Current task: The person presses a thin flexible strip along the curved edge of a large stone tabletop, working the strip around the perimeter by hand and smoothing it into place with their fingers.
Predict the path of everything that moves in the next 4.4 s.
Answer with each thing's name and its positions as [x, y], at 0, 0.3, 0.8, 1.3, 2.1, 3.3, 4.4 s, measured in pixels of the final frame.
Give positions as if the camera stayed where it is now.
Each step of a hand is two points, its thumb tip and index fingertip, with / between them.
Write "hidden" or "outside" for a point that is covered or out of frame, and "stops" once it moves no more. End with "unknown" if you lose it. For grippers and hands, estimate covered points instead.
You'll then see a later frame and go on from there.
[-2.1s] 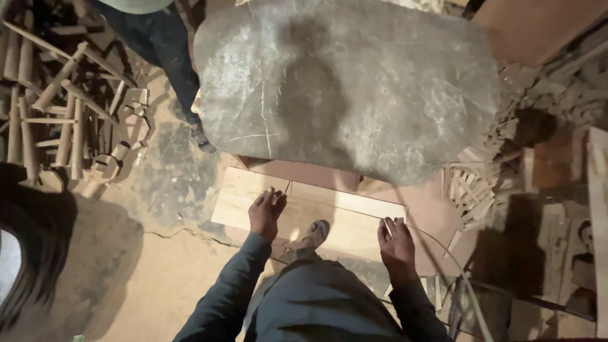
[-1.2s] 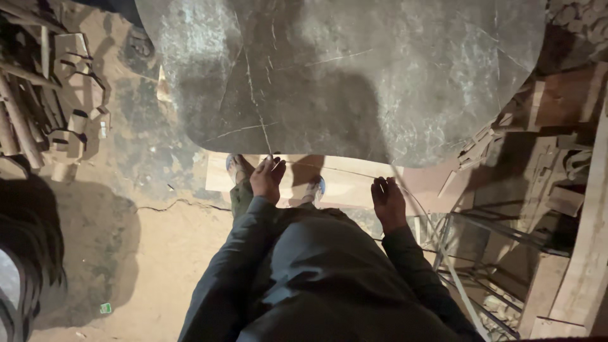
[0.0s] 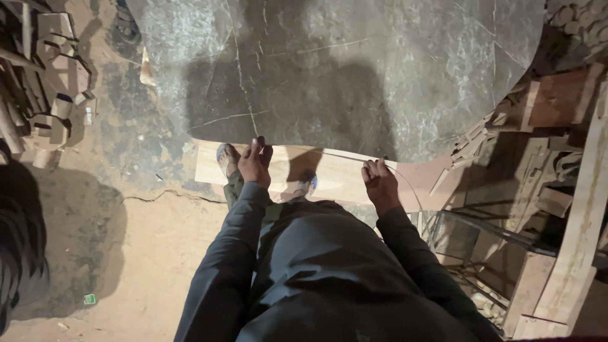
left hand: [253, 132]/[259, 130] [252, 130]/[258, 130] [258, 130]/[265, 132] [282, 131]/[285, 136] [280, 131]/[286, 133] [297, 130]/[303, 135] [331, 124]/[357, 137]
right hand: [381, 145]/[373, 149] [382, 146]/[373, 149] [382, 147]/[370, 148] [382, 149]/[368, 148] [383, 146]/[364, 147] [378, 144]/[370, 147] [360, 158]/[361, 155]

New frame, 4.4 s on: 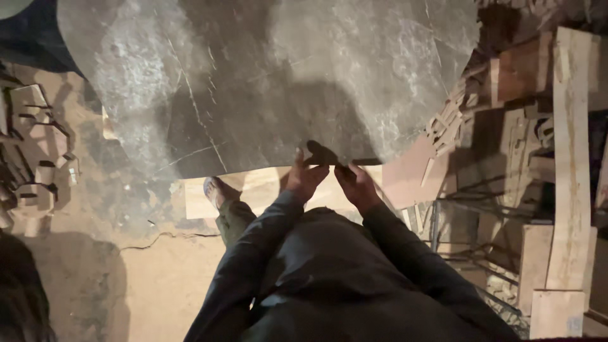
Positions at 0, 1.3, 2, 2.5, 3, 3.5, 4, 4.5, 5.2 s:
thin grey edge banding strip: [371, 178] [316, 164] [352, 173] [350, 174] [339, 171] [280, 169] [305, 168] [322, 169] [282, 174]
left hand: [297, 141]/[327, 148] [195, 158]/[227, 158] [253, 167]/[266, 170] [260, 137]/[262, 123] [273, 148]/[292, 131] [280, 143]/[298, 128] [270, 143]/[289, 127] [269, 145]/[287, 129] [275, 143]/[290, 128]
right hand: [331, 168]/[333, 164] [333, 148]/[323, 150] [297, 169]/[287, 172] [259, 190]/[259, 190] [276, 186]/[265, 171] [254, 178]/[251, 159] [282, 175]/[290, 169] [347, 180]/[358, 177] [222, 191]/[222, 174]

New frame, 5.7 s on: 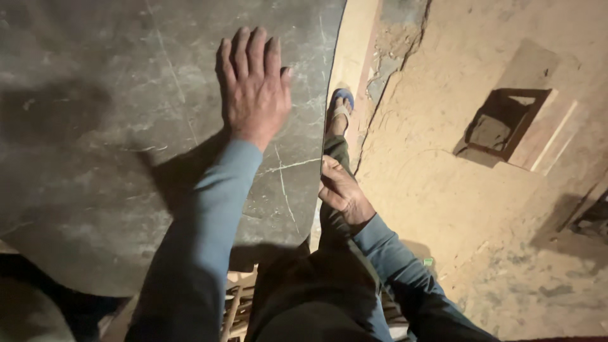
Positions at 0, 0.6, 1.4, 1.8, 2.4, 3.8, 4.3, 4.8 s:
thin grey edge banding strip: [333, 62] [335, 57] [336, 50] outside [347, 5] outside outside outside
left hand: [290, 73]/[272, 39] [293, 75]/[272, 42] [294, 74]/[272, 40] [298, 82]/[277, 45] [292, 80]/[274, 45] [287, 94]/[275, 64] [291, 96]/[278, 72] [291, 99]/[279, 74]
right hand: [323, 162]/[312, 162] [335, 93]/[322, 73] [362, 101]/[346, 76] [399, 21]/outside outside [346, 17]/[334, 11] [351, 22]/[332, 24] outside

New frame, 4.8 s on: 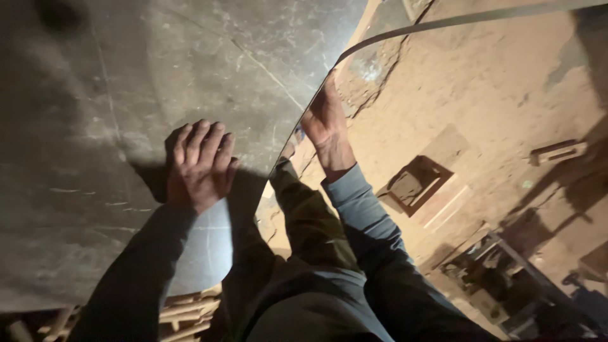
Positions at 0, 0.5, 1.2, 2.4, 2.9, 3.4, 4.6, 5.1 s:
thin grey edge banding strip: [366, 43] [370, 31] hidden [310, 84] [303, 110] [284, 140] outside outside
left hand: [235, 160]/[229, 136] [236, 158]/[230, 134] [236, 153]/[229, 127] [233, 149]/[228, 121] [238, 155]/[233, 128] [238, 149]/[233, 121] [210, 128]/[209, 105] unknown
right hand: [334, 68]/[310, 58] [343, 47]/[316, 37] unknown

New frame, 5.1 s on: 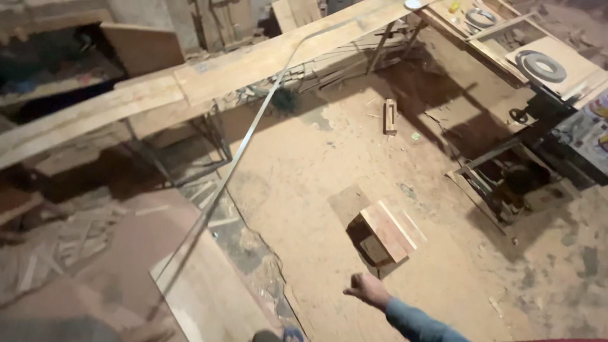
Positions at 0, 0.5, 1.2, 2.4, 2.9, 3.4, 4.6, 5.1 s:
thin grey edge banding strip: [258, 116] [258, 116] [319, 31] [330, 6] outside [287, 113] [50, 130] outside
right hand: [344, 294]/[354, 292] [345, 227]/[349, 227] [348, 91]/[348, 92] outside unknown

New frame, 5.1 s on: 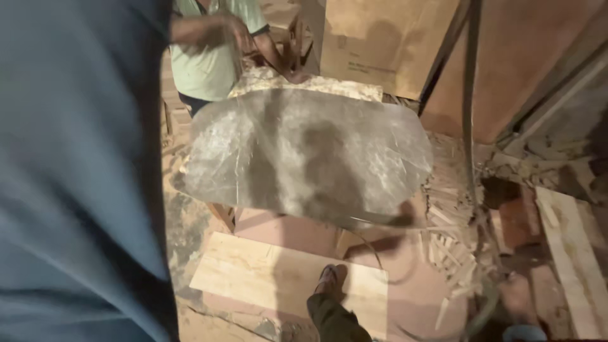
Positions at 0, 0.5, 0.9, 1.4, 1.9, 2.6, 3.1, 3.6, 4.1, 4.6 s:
thin grey edge banding strip: [470, 161] [485, 140] [413, 65] [347, 102] [348, 130] [327, 110] [334, 102] [336, 103] [345, 89] [362, 111]
right hand: [480, 259]/[485, 270] [493, 194]/[493, 195] [465, 152]/[465, 152] [395, 133]/[397, 130] [387, 146]/[390, 142] [380, 157]/[383, 162] [385, 148]/[391, 155] [369, 125]/[373, 124] [368, 114]/[370, 107] [363, 142]/[367, 139]

